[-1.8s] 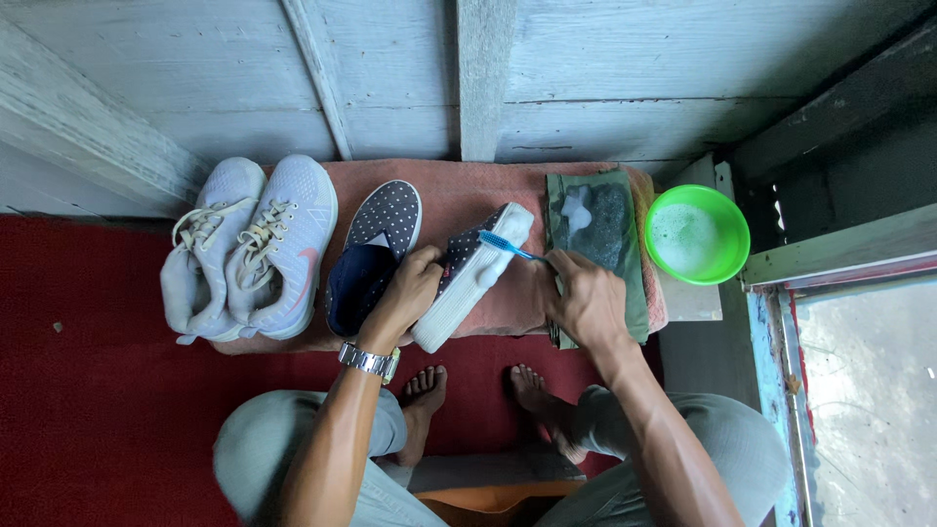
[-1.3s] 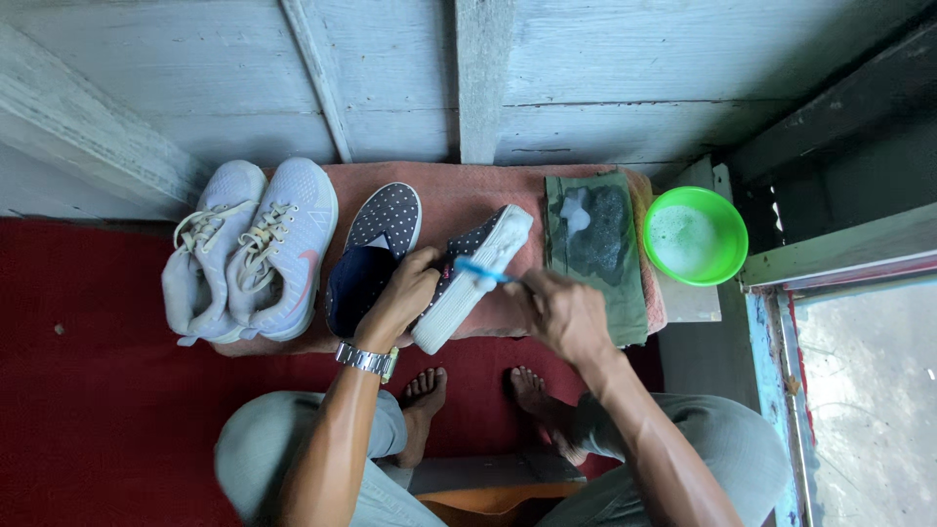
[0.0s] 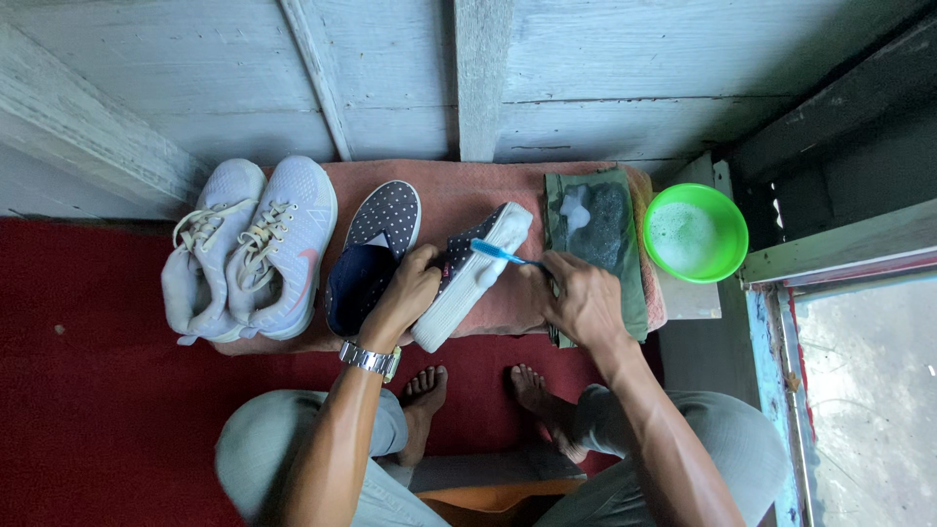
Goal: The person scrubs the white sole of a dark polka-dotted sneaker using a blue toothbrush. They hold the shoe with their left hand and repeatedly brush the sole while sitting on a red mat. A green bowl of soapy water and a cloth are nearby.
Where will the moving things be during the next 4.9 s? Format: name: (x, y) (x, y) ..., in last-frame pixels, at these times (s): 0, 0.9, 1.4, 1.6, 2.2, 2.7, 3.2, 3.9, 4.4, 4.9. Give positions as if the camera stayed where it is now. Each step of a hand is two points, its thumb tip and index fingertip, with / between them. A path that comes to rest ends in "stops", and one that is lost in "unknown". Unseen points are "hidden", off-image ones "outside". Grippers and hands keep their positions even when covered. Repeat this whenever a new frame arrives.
blue toothbrush: (520, 261) (505, 275) (497, 282) (515, 265) (514, 266) (545, 241) (508, 281) (523, 265) stops
left hand: (440, 271)/(452, 259) (438, 272)/(453, 258) (438, 270)/(451, 256) (442, 269)/(455, 252) (437, 274)/(452, 261) (438, 273)/(451, 257) (442, 271)/(456, 254) (437, 270)/(450, 256) (437, 260)/(448, 251) (440, 250)/(445, 251)
right hand: (528, 273)/(542, 275) (513, 286)/(526, 293) (510, 294)/(522, 293) (524, 274)/(534, 283) (528, 280)/(534, 281) (554, 256)/(565, 267) (519, 296)/(525, 301) (537, 279)/(544, 285) (528, 286)/(539, 295) (523, 283)/(540, 296)

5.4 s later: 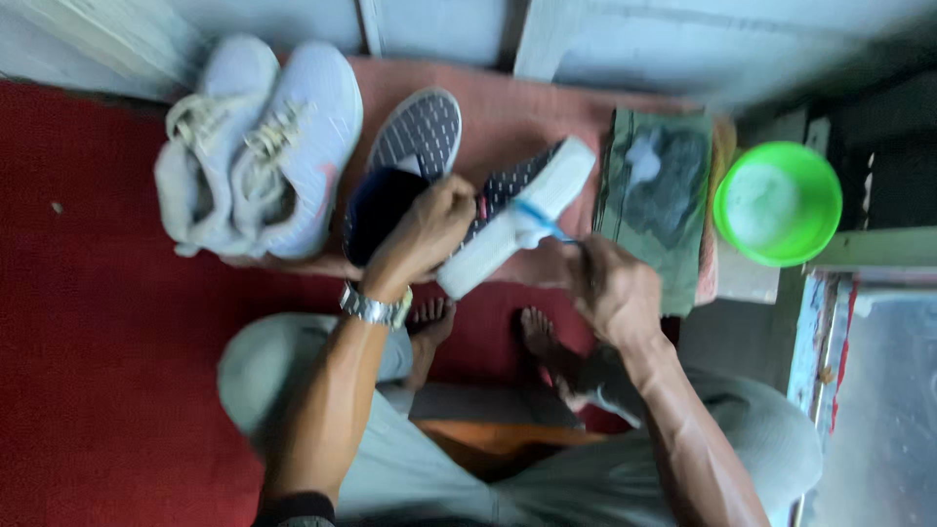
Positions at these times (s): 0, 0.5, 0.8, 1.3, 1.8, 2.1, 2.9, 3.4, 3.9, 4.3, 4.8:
blue toothbrush: (561, 234) (571, 233) (569, 236) (548, 248) (544, 255) (547, 252) (501, 301) (571, 238) (561, 242) (574, 231) (557, 239)
right hand: (569, 254)/(584, 265) (584, 259)/(594, 266) (579, 264)/(587, 267) (561, 269)/(573, 278) (556, 271)/(563, 284) (563, 277)/(569, 286) (488, 313)/(476, 324) (571, 258)/(568, 261) (567, 261)/(571, 259) (580, 253)/(585, 248) (571, 267)/(569, 258)

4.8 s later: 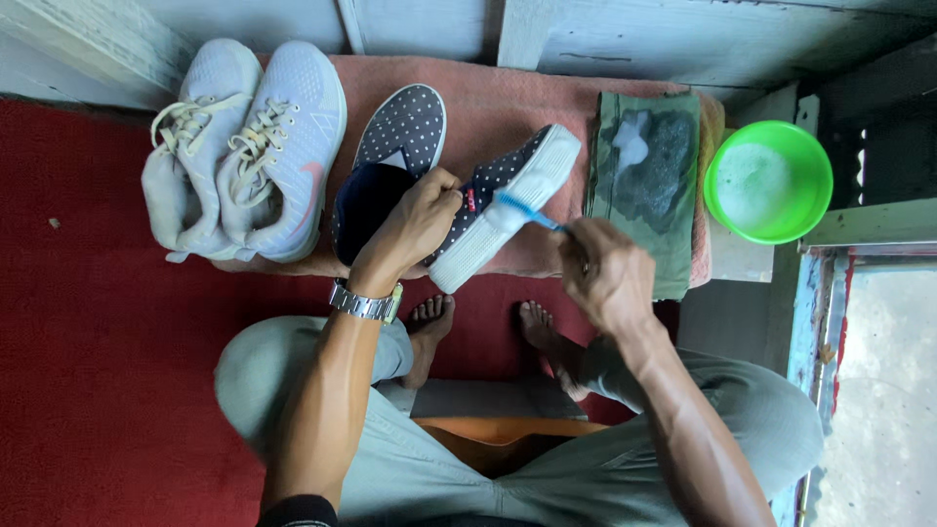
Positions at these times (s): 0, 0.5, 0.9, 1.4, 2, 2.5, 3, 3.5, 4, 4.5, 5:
blue toothbrush: (548, 222) (574, 195) (565, 198) (660, 166) (765, 219) (677, 178) (602, 187) (603, 166) (584, 184) (594, 178) (605, 167)
right hand: (562, 251)/(561, 242) (583, 220)/(586, 217) (575, 213)/(578, 218) (679, 195)/(666, 190) (770, 222)/(773, 219) (696, 203)/(688, 200) (621, 203)/(628, 199) (619, 183)/(615, 186) (597, 201)/(598, 192) (603, 192)/(601, 191) (619, 185)/(615, 187)

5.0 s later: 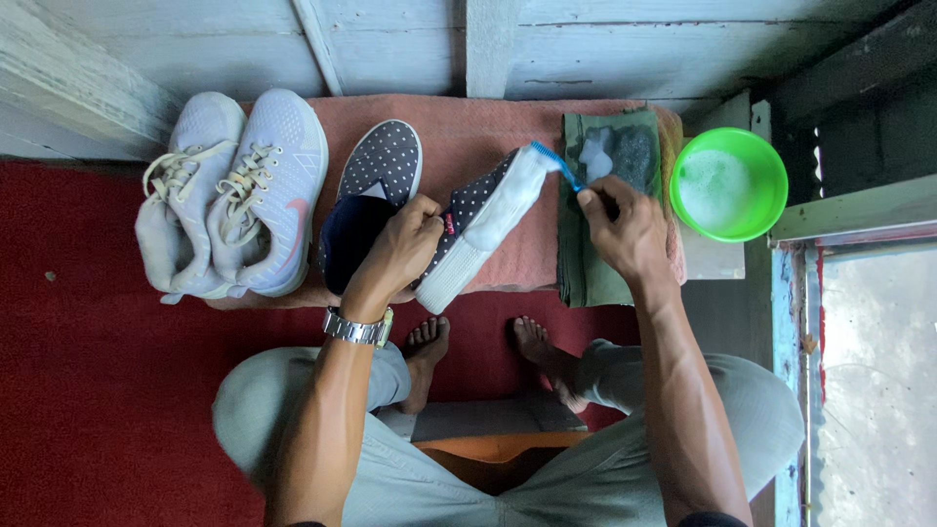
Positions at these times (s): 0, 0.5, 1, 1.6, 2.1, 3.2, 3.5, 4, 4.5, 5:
blue toothbrush: (572, 180) (576, 178) (565, 183) (566, 188) (556, 199) (533, 227) (536, 225) (535, 228) (536, 227) (548, 216)
right hand: (588, 196)/(585, 198) (586, 192)/(585, 193) (579, 193)/(582, 199) (574, 204)/(581, 201) (568, 212)/(573, 213) (553, 244)/(558, 241) (553, 246)/(557, 246) (557, 261)/(557, 252) (554, 254)/(556, 247) (570, 243)/(569, 241)

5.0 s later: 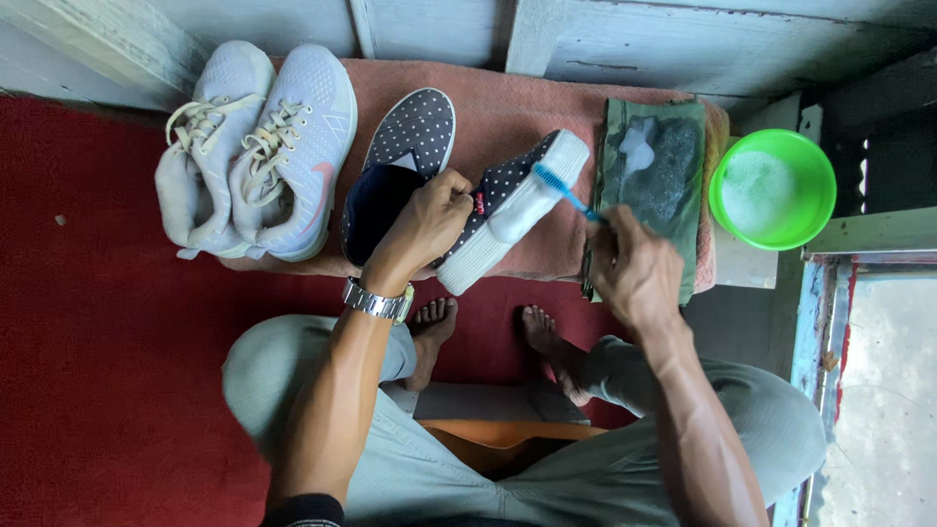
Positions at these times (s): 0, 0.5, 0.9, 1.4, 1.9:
blue toothbrush: (581, 206) (572, 217) (583, 214) (537, 251) (556, 235)
right hand: (601, 237)/(600, 234) (590, 252)/(590, 246) (597, 235)/(602, 239) (566, 282)/(565, 275) (578, 269)/(581, 261)

